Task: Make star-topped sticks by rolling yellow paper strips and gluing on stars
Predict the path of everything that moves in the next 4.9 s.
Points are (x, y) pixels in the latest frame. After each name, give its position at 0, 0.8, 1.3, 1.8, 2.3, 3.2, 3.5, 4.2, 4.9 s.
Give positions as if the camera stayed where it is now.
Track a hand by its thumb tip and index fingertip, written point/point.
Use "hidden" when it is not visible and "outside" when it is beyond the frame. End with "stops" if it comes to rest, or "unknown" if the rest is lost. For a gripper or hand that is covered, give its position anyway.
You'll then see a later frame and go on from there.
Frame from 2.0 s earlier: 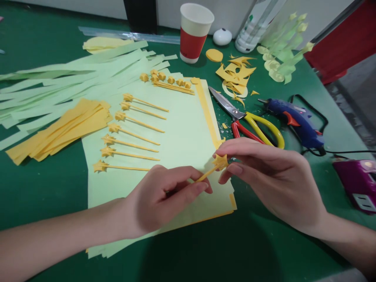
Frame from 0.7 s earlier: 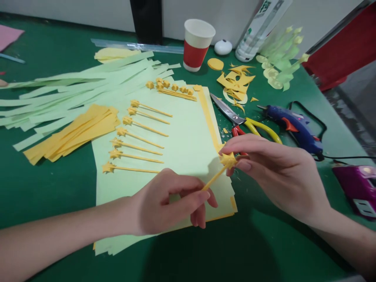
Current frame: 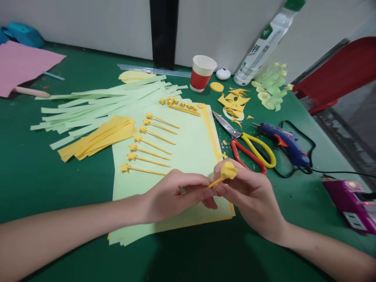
yellow star-topped paper stick: (219, 180) (173, 108) (166, 117) stops
rolled yellow paper stick: hidden hidden hidden hidden hidden hidden hidden (180, 112) (224, 183)
left hand: (212, 191)/(217, 205) (212, 206)/(180, 207) (211, 204)/(179, 204) (211, 204)/(180, 208) (210, 205)/(180, 208) (209, 220)/(200, 229) (212, 212)/(222, 214) (196, 197)/(212, 215) (203, 184)/(198, 200)
right hand: (212, 184)/(210, 187) (175, 114)/(173, 118) (171, 116)/(169, 118) (169, 104)/(170, 106) (164, 104)/(161, 103) (205, 189)/(192, 180) (212, 136)/(219, 147) (187, 110)/(185, 113) (221, 176)/(223, 183)

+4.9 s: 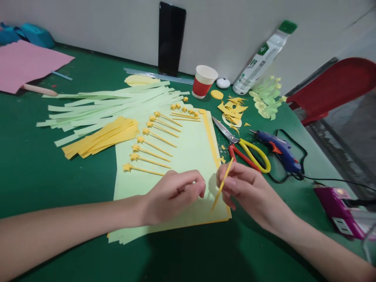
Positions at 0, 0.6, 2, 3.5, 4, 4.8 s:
rolled yellow paper stick: (223, 184) (218, 182) (207, 188) (209, 180) (204, 170) (198, 171)
blue hot glue gun: (280, 147) (280, 147) (280, 147) (280, 147) (278, 145) (323, 133)
left hand: (203, 185)/(198, 200) (207, 190)/(208, 205) (204, 191)/(206, 203) (205, 184)/(204, 198) (203, 175)/(205, 188) (200, 169)/(200, 185)
right hand: (220, 178)/(222, 184) (220, 180)/(220, 182) (230, 182)/(230, 188) (241, 166)/(231, 168) (279, 156)/(289, 161) (301, 143)/(317, 145)

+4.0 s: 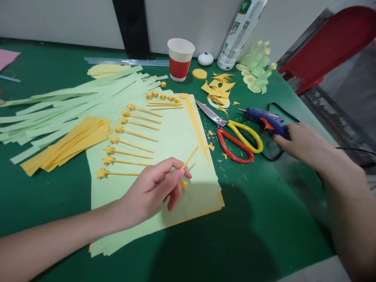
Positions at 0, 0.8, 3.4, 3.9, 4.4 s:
rolled yellow paper stick: (185, 164) (177, 167) (190, 170) (189, 168) (185, 165)
blue hot glue gun: (269, 121) (317, 100) (279, 128) (265, 122) (253, 127)
right hand: (271, 133)/(282, 137) (293, 115)/(310, 114) (252, 145)/(295, 147) (256, 130)/(278, 120) (185, 191)/(177, 186)

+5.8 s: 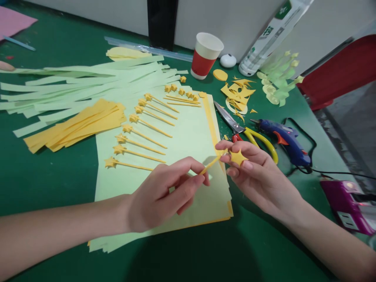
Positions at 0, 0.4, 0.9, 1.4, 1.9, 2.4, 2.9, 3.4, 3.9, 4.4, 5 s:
rolled yellow paper stick: (206, 168) (206, 170) (206, 169) (210, 173) stops
yellow paper star: (237, 158) (243, 160) (238, 149) (232, 158) stops
left hand: (199, 176)/(203, 189) (199, 177)/(204, 190) (200, 177)/(204, 189) (205, 182)/(206, 192) (208, 183)/(206, 193) (208, 185)/(204, 193) (208, 186)/(204, 193) (207, 185)/(204, 192) (209, 183)/(205, 190) (208, 184)/(204, 191) (209, 181)/(205, 189)
right hand: (236, 162)/(237, 152) (234, 168)/(239, 155) (242, 152)/(238, 140) (237, 162)/(233, 152) (234, 163)/(233, 152) (235, 163)/(233, 153) (235, 161)/(233, 152) (237, 165)/(235, 154) (237, 163)/(236, 154) (235, 162)/(235, 153) (234, 162)/(230, 152)

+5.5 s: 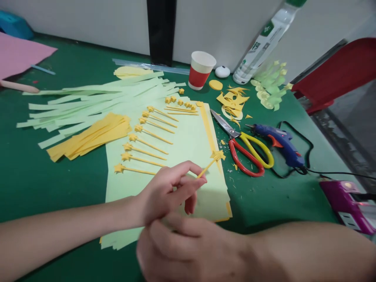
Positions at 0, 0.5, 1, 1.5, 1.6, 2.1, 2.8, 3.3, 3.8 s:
rolled yellow paper stick: (204, 172) (201, 173) (189, 171) (181, 178) (185, 168) (246, 107) (280, 84) (207, 105) (176, 107)
yellow paper star: (217, 156) (212, 152) (188, 142) (176, 158) (184, 140) (244, 86) (267, 57) (188, 88) (167, 101)
bunch of rolled yellow paper sticks: (182, 111) (182, 111) (182, 111) (182, 111) (182, 111) (191, 111) (203, 125) (208, 126) (208, 126)
left hand: (206, 179)/(202, 184) (208, 179)/(199, 183) (205, 174)/(192, 178) (208, 181)/(200, 180) (213, 189)/(203, 174) (188, 120)/(186, 124) (201, 121)/(195, 125) (200, 241)/(206, 239) (200, 258)/(208, 254)
right hand: outside/(144, 269) outside/(109, 273) (202, 168)/(203, 173) (182, 174)/(186, 178) (191, 162)/(195, 165) (240, 99)/(238, 102) (258, 85)/(255, 91) (201, 103)/(199, 107) (172, 106)/(170, 108)

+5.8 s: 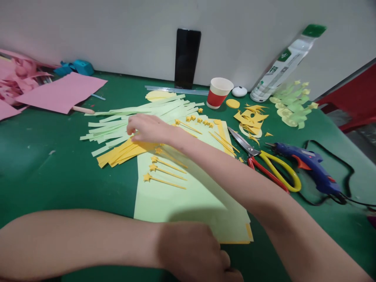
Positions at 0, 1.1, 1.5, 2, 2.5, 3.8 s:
yellow paper strip: (130, 142) (191, 155) (231, 165) (240, 239) (356, 270) (236, 228)
left hand: (217, 279)/(229, 275) (215, 274)/(223, 273) (245, 250)/(238, 248) (235, 207)/(229, 223) (222, 190)/(218, 193) (237, 200)/(227, 205)

